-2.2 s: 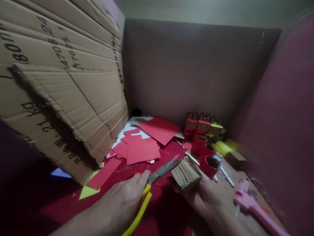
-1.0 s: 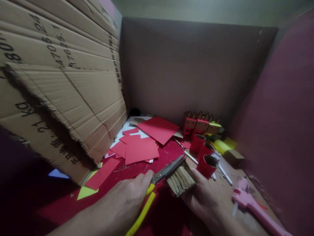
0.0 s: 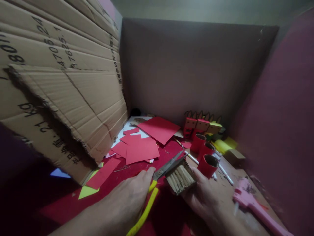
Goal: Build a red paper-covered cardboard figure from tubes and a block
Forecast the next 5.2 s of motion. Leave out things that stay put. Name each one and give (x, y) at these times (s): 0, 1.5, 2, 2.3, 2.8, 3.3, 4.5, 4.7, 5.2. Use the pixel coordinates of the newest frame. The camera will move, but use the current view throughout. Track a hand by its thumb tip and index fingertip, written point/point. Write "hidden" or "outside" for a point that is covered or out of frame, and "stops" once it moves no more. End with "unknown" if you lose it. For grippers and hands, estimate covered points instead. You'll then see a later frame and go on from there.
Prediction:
scissors with red and yellow handles: (155, 178) (132, 143) stops
cardboard block with a red paper face: (181, 180) (178, 172) (177, 168) (168, 166) (174, 167) (170, 178) (166, 169) (165, 170) (168, 170)
left hand: (153, 191)/(157, 173) (134, 147)/(132, 144) (177, 168)/(179, 151) (170, 157)/(173, 157) (165, 176)/(172, 150) (163, 171)/(170, 167) (160, 187)/(170, 154) (163, 177)/(168, 156) (165, 179)/(169, 158)
right hand: (183, 164)/(182, 164) (187, 162)/(182, 160) (187, 160)/(176, 156) (178, 171)/(180, 152) (186, 165)/(177, 160) (183, 167)/(173, 162) (172, 182)/(177, 154) (169, 182)/(175, 154) (170, 179)/(174, 157)

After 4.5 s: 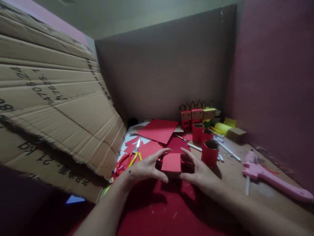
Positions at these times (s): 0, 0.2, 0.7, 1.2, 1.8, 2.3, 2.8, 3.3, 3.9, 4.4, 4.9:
cardboard block with a red paper face: (171, 166) (171, 167) (174, 166) (173, 168) (171, 156) (174, 159) (180, 152) stops
red paper-covered cardboard tube: (210, 153) (210, 153) (210, 153) (210, 153) (210, 153) (210, 153) (209, 152) (210, 152) (204, 148) stops
left hand: (169, 184)/(172, 151) (169, 174)/(171, 153) (173, 175)/(172, 154) (169, 183)/(171, 150) (171, 165)/(170, 147) (173, 170)/(169, 146) (174, 170)/(169, 148) (173, 169)/(170, 147) (178, 166)/(172, 144) (173, 166)/(171, 142) (171, 165)/(169, 143)
right hand: (179, 176)/(179, 148) (177, 177)/(178, 149) (177, 173)/(177, 152) (180, 182)/(178, 151) (187, 164)/(181, 143) (209, 154)/(209, 135) (208, 156)/(210, 136) (207, 157)/(209, 140) (202, 153)/(202, 137) (206, 156)/(203, 136) (208, 137)/(208, 125)

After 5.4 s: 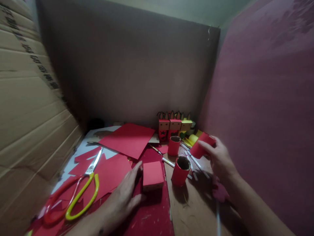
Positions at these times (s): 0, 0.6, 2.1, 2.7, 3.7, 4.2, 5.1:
red paper-covered cardboard tube: (181, 171) (181, 171) (181, 178) (155, 224) (150, 228) stops
red paper-covered cardboard tube: (202, 146) (156, 222) (147, 217) (135, 219) stops
red paper-covered cardboard tube: (174, 146) (174, 146) (174, 146) (174, 146) (174, 146) (171, 168) outside
left hand: (141, 190)/(141, 163) (123, 181)/(136, 164) outside/(152, 221) outside/(140, 219) outside/(137, 211) outside/(141, 208) outside/(145, 208)
right hand: (200, 139)/(203, 137) outside/(157, 204) (178, 176)/(185, 159) (154, 228)/(152, 204) (181, 152)/(186, 140) unknown

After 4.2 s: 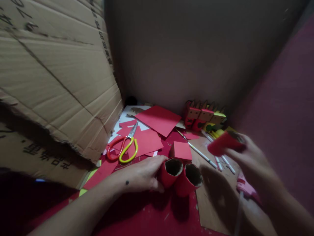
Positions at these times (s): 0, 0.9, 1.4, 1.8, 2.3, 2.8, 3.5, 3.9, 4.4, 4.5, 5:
red paper-covered cardboard tube: (189, 180) (189, 180) (189, 180) (189, 180) (189, 180) (196, 177) (195, 177) (194, 176) stops
red paper-covered cardboard tube: (170, 172) (171, 173) (171, 175) (172, 178) (173, 178) (173, 177) (174, 178) (172, 176) (172, 177) stops
red paper-covered cardboard tube: (199, 152) (187, 204) (185, 203) (184, 200) (186, 202) (187, 202) (189, 202) (188, 201) (187, 202) (187, 201) (189, 203)
left hand: (162, 194)/(172, 170) (161, 192)/(176, 171) (163, 195)/(173, 176) (164, 198)/(175, 181) (164, 198)/(172, 178) (177, 206)/(181, 181) (177, 203)/(182, 178) (176, 201)/(177, 177) (177, 209)/(181, 177) (177, 207)/(183, 177) (180, 210)/(185, 178)

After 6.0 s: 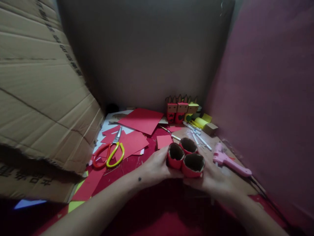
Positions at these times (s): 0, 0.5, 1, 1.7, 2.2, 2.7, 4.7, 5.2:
scissors with red and yellow handles: (115, 143) (115, 143) (115, 143) (110, 143) (121, 158) (140, 185) (134, 191) (137, 191)
red paper-covered cardboard tube: (187, 147) (194, 140) (191, 144) stops
red paper-covered cardboard tube: (175, 157) (186, 152) (187, 167) (172, 178) (182, 179) (184, 180) (174, 172) (171, 171)
red paper-covered cardboard tube: (193, 167) (202, 154) stops
left hand: (188, 178)/(185, 156) (193, 168)/(188, 152) (203, 189)/(196, 166) (111, 154)/(106, 148) unknown
right hand: (185, 180)/(183, 146) (193, 163)/(194, 137) (202, 180)/(199, 156) (169, 182)/(159, 170) (186, 178)/(163, 174) (187, 179)/(172, 187) (166, 176)/(161, 164) (163, 179)/(159, 164)

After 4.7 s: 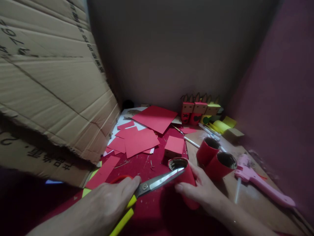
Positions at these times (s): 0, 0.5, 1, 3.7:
scissors with red and yellow handles: (140, 190) (142, 192) (135, 193) (137, 205)
red paper-covered cardboard tube: (185, 182) (181, 179) (182, 187) (183, 190)
left hand: (126, 199)/(140, 190) (127, 202)/(145, 188) (119, 207)/(136, 189) (121, 216)/(139, 194)
right hand: (175, 184)/(171, 169) (171, 186)/(168, 168) (173, 194)/(167, 171) (175, 202)/(167, 180)

